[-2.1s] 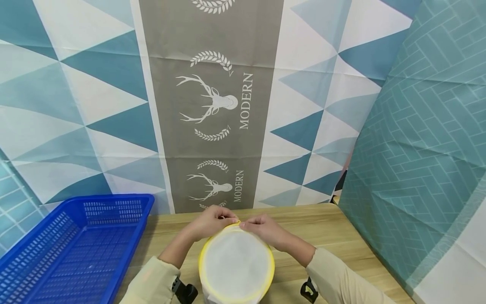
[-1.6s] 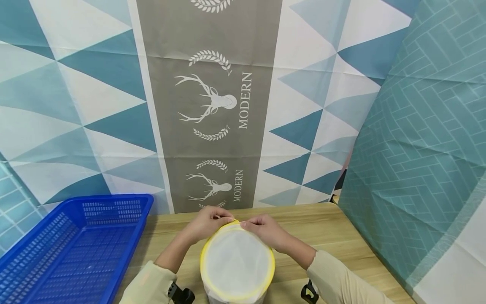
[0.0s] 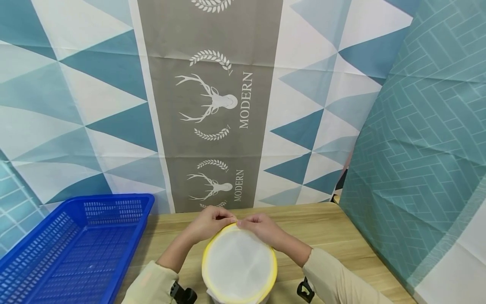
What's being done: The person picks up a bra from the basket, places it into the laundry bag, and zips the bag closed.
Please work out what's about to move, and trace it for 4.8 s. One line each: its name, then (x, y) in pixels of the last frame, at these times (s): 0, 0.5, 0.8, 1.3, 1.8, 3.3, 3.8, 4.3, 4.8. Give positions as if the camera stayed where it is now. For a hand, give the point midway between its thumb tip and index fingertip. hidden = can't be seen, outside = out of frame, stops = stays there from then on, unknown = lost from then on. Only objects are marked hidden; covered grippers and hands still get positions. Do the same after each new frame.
white mesh laundry bag with yellow rim: (239, 265) (238, 266) (239, 265) (238, 265) (223, 258) (229, 260) stops
left hand: (232, 223) (229, 225) (227, 226) (227, 224) (223, 214) (226, 217) stops
right hand: (231, 228) (231, 232) (234, 232) (227, 228) (224, 220) (227, 224) stops

